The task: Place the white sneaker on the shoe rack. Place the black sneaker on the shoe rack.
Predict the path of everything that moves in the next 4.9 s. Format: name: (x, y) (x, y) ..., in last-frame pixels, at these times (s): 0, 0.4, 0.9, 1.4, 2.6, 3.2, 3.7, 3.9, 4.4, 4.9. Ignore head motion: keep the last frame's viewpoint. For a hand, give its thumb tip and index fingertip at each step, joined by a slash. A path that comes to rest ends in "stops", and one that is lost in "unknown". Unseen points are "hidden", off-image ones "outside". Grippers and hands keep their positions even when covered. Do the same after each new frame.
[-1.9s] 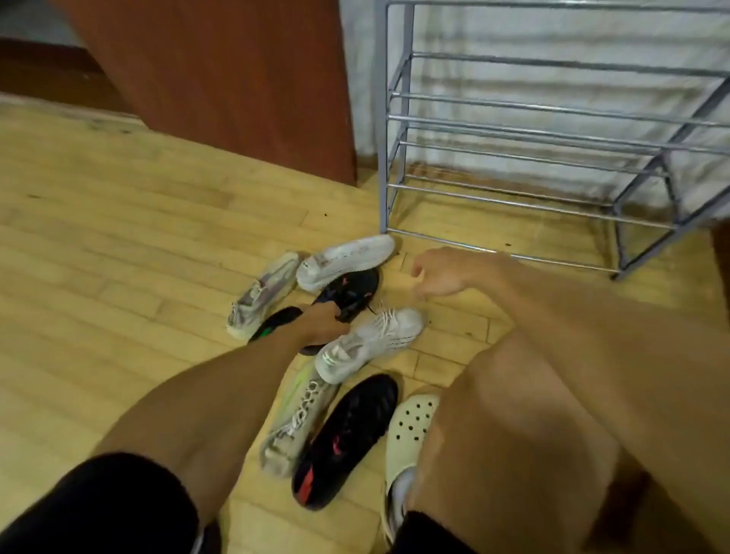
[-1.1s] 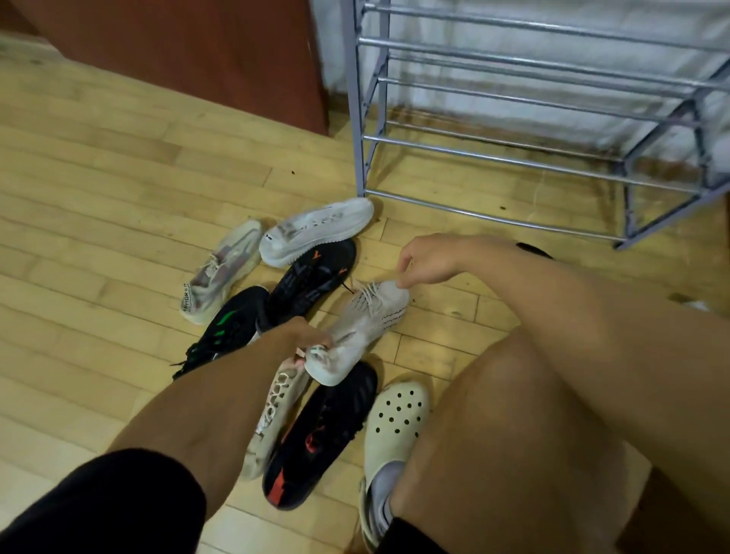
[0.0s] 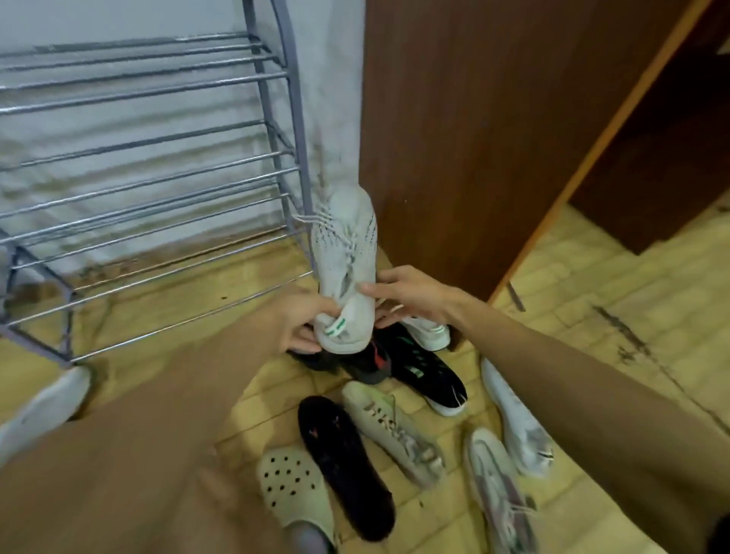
white sneaker: (344, 268) (340, 334) (320, 337) (273, 314) (252, 269) stops
white sneaker: (427, 331) (427, 331) (387, 307) (330, 294) (285, 255) stops
black sneaker with gray stripes: (314, 360) (314, 360) (314, 360) (314, 360) (314, 360) (268, 322) (273, 329) (271, 334) outside outside
left hand: (341, 317)/(336, 314) (338, 365)/(331, 365) (314, 364)/(310, 364) (283, 334)/(273, 336) (259, 289)/(255, 296) (282, 360)/(281, 363) (268, 358)/(268, 356) (257, 348)/(264, 350) (101, 273)/(102, 263) outside
right hand: (360, 287)/(357, 294) (431, 337)/(441, 347) (409, 329)/(430, 340) (368, 328)/(368, 331) (309, 292)/(326, 292) (314, 336)/(330, 328) (318, 354)/(329, 338) (317, 354)/(327, 344) (134, 273)/(137, 257) outside

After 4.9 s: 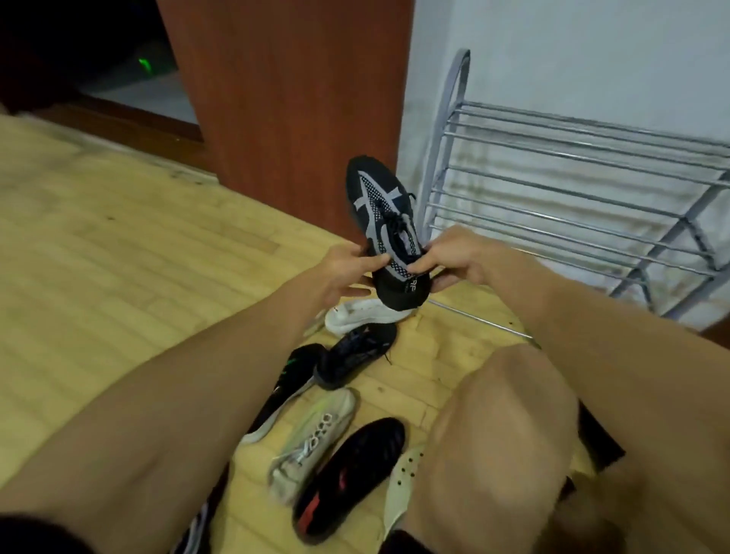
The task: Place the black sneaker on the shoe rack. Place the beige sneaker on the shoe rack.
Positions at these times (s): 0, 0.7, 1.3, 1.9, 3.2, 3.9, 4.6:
black sneaker with gray stripes: (387, 233) (294, 393) (298, 401) (384, 354) (483, 297) (484, 287) (484, 287)
black sneaker with gray stripes: (203, 520) (189, 510) (200, 518) (303, 355) (455, 282) stops
left hand: (392, 258)/(387, 258) (181, 524)/(156, 510) outside (302, 382)/(289, 376) (450, 286)/(442, 288) (333, 372)/(331, 371) (290, 462)/(281, 460)
right hand: (409, 276)/(409, 265) (317, 422)/(319, 409) (306, 432)/(315, 416) (388, 370)/(394, 363) (485, 304)/(488, 311) (393, 337)/(398, 337) (367, 370)/(366, 370)

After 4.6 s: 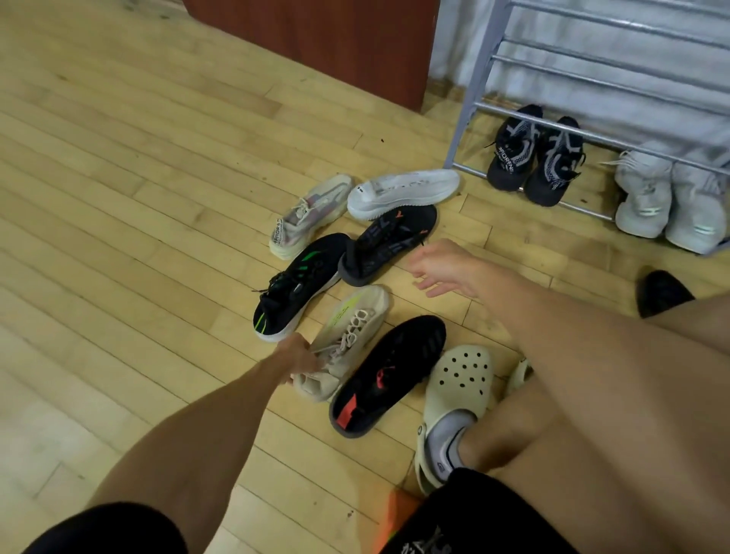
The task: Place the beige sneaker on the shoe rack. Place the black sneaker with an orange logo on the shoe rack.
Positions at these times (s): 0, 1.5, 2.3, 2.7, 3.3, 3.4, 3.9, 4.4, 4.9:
beige sneaker: (341, 342) outside outside outside (720, 146) (721, 129) stops
left hand: (322, 365)/(313, 362) outside outside outside outside/(718, 153) outside/(719, 133) outside/(727, 133) outside outside
right hand: (410, 267)/(406, 266) outside outside outside outside outside outside outside (609, 499)/(639, 480)

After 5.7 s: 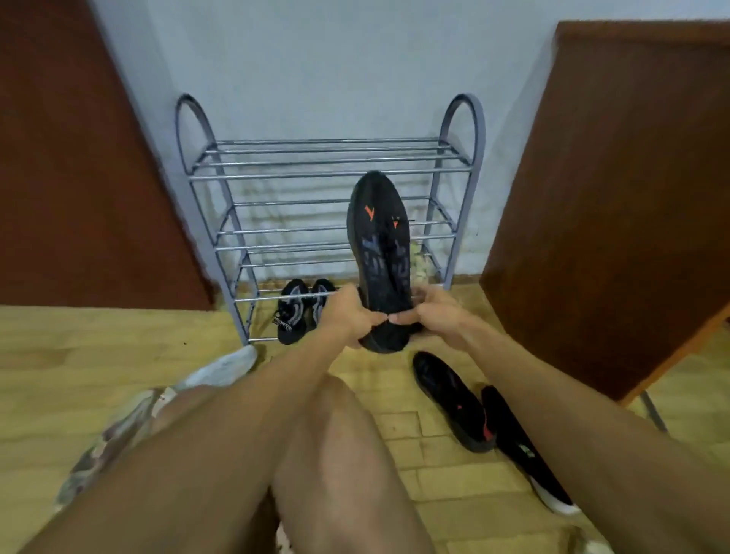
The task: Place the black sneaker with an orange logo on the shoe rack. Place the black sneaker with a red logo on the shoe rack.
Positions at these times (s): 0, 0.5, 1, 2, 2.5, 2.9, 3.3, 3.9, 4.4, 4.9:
black sneaker with orange logo: (381, 262) (207, 302) (245, 383) (260, 380) (299, 338) (317, 307) (325, 278) (321, 271) (319, 264) (319, 264)
black sneaker with orange logo: (222, 405) (222, 405) (198, 441) (228, 432) (207, 429) (250, 328) (280, 275) (283, 267) stops
left hand: (389, 315)/(371, 304) (166, 369)/(178, 352) (159, 452)/(157, 461) (211, 448)/(206, 454) (183, 458)/(171, 464) (237, 354)/(232, 360) (276, 286)/(271, 290) (261, 283)/(249, 290) (195, 511)/(191, 516) outside
right hand: (388, 321)/(391, 298) (185, 352)/(195, 340) (232, 391)/(242, 382) (251, 389)/(260, 381) (282, 369)/(294, 358) (310, 325)/(318, 322) (325, 283)/(329, 279) (315, 280)/(323, 278) (208, 405)/(217, 394) (212, 428)/(221, 412)

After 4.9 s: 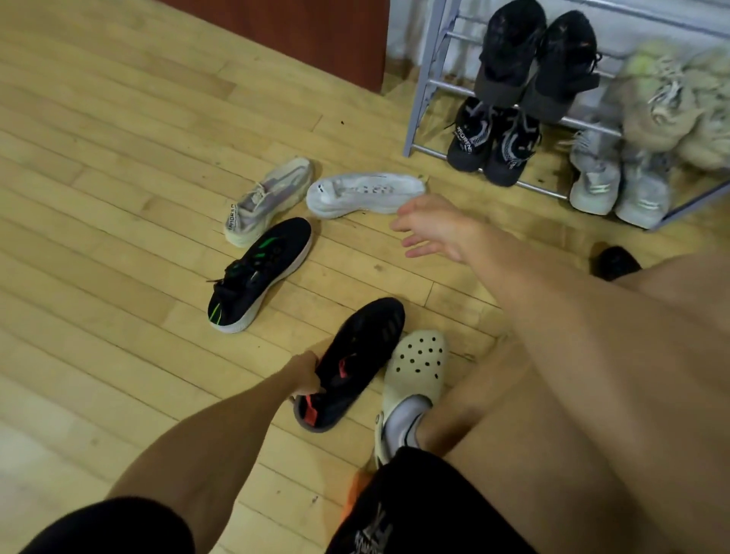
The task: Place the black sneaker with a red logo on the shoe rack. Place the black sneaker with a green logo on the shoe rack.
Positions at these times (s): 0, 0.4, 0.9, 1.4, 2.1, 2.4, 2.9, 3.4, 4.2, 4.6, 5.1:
black sneaker with red logo: (349, 363) (356, 255) outside outside (661, 276) (645, 270) (729, 225) outside outside stops
black sneaker with red logo: (616, 263) (616, 263) (616, 263) (616, 263) (622, 334) (609, 327) outside outside outside stops
left hand: (322, 391)/(317, 369) (348, 297)/(341, 285) outside outside (671, 302)/(646, 290) (651, 300)/(630, 287) outside/(709, 246) outside outside outside outside
right hand: (391, 227)/(396, 214) (404, 205)/(409, 203) outside outside (646, 363)/(666, 361) (622, 372)/(618, 368) outside outside outside outside (729, 444)/outside

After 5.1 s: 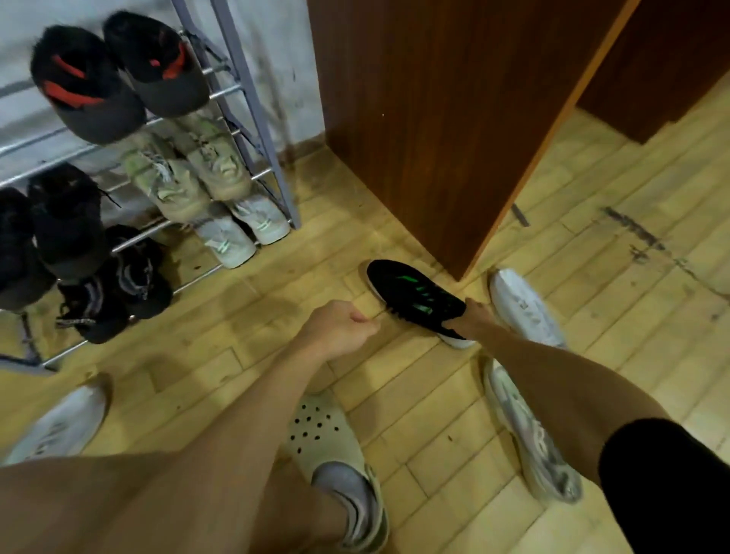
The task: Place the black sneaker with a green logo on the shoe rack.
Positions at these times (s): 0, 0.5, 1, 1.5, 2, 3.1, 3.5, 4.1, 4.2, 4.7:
black sneaker with green logo: (420, 302) (412, 315) (344, 256) (71, 158) outside (83, 525) (15, 505) outside (9, 228) (65, 155)
left hand: (382, 316)/(375, 323) (368, 315)/(364, 315) (306, 318)/(297, 317) outside outside outside outside outside outside outside
right hand: (439, 323)/(463, 309) (427, 353)/(434, 350) (371, 314)/(367, 306) (58, 270)/(22, 236) outside outside outside outside outside outside

